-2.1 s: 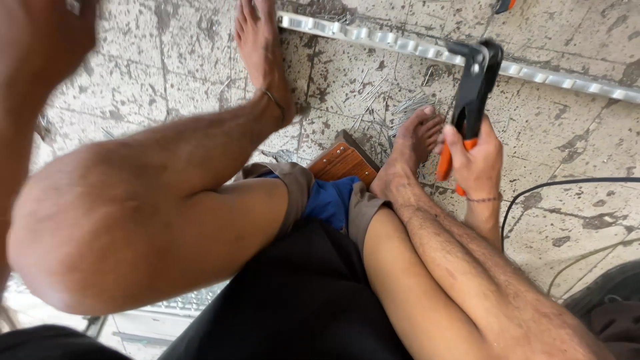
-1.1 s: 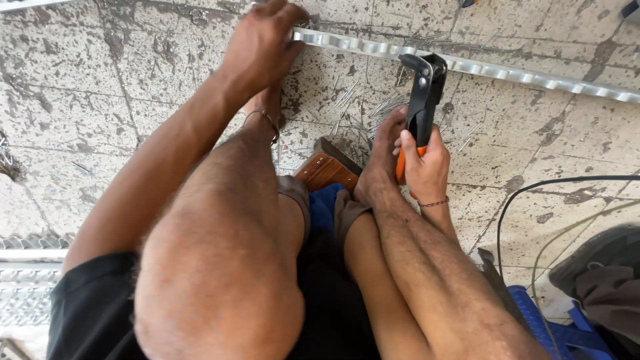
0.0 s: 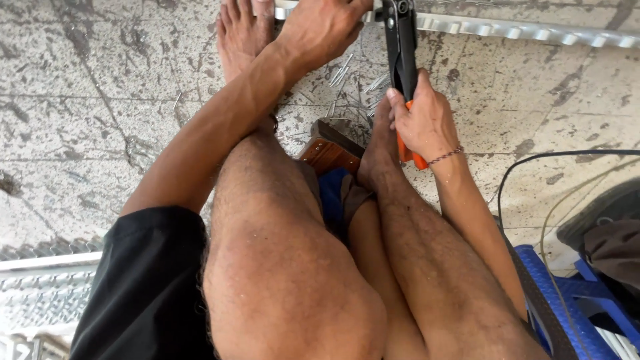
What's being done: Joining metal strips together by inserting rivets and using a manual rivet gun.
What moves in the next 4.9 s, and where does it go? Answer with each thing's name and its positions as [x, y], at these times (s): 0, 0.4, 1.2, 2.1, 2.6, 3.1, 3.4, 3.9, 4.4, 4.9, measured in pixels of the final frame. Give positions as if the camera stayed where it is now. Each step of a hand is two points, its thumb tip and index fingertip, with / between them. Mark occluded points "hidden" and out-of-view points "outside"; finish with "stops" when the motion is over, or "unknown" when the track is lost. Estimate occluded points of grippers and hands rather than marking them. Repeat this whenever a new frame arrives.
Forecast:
black rivet gun with orange handles: [404, 75] [423, 71] [374, 90] [387, 87] [373, 91] [381, 94] [365, 96] [359, 95] [371, 94] [373, 104]
left hand: [353, 14]/outside [302, 20]/outside [237, 12]/outside [415, 16]/[399, 37] [380, 11]/[377, 33] [396, 18]/[386, 37] [397, 17]/[380, 35] [390, 20]/[383, 38] [385, 20]/[383, 41] [386, 33]/[373, 63]
right hand: [391, 93]/[399, 87] [412, 81]/[416, 80] [363, 96]/[378, 99] [368, 131]/[370, 129] [379, 145]/[395, 148] [384, 141]/[390, 140] [353, 116]/[355, 135] [572, 43]/[571, 26] [582, 25]/[566, 24] [461, 56]/[581, 37]

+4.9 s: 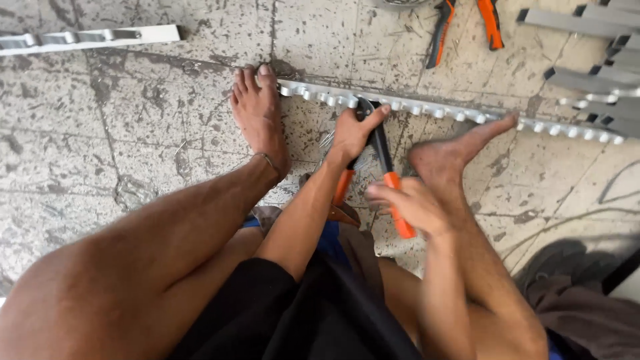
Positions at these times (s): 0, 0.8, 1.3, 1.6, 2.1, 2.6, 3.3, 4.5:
black rivet gun with orange handles: [372, 160] [361, 155] [363, 152] [374, 149] [363, 150] [366, 157] [383, 152] [409, 196]
left hand: [386, 111]/[373, 130] [383, 99]/[376, 119] [389, 102]/[379, 122] [395, 100]/[380, 105] [395, 103]/[380, 112] [393, 103]/[381, 116] [404, 102]/[398, 125] [384, 124]/[385, 120]
right hand: [437, 131]/[514, 127] [501, 128]/[504, 119] [517, 126]/[502, 123] [372, 188]/[388, 195] [542, 118]/[497, 117] [541, 131]/[487, 128] [498, 131]/[508, 118] [421, 197]/[385, 201]

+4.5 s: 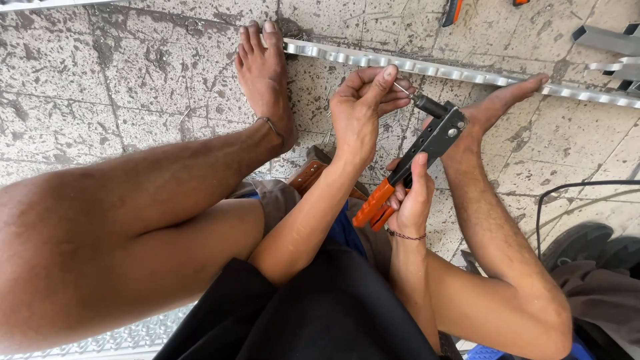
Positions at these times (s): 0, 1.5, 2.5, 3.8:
black rivet gun with orange handles: [415, 160] [357, 118] [342, 113] [339, 113]
left hand: [390, 75]/[391, 75] [337, 101]/[322, 66] [341, 50]/[346, 77] [340, 53]/[347, 74]
right hand: [428, 159]/[390, 168] [346, 119]/[352, 118] [330, 137]/[335, 137] [485, 83]/[477, 100]

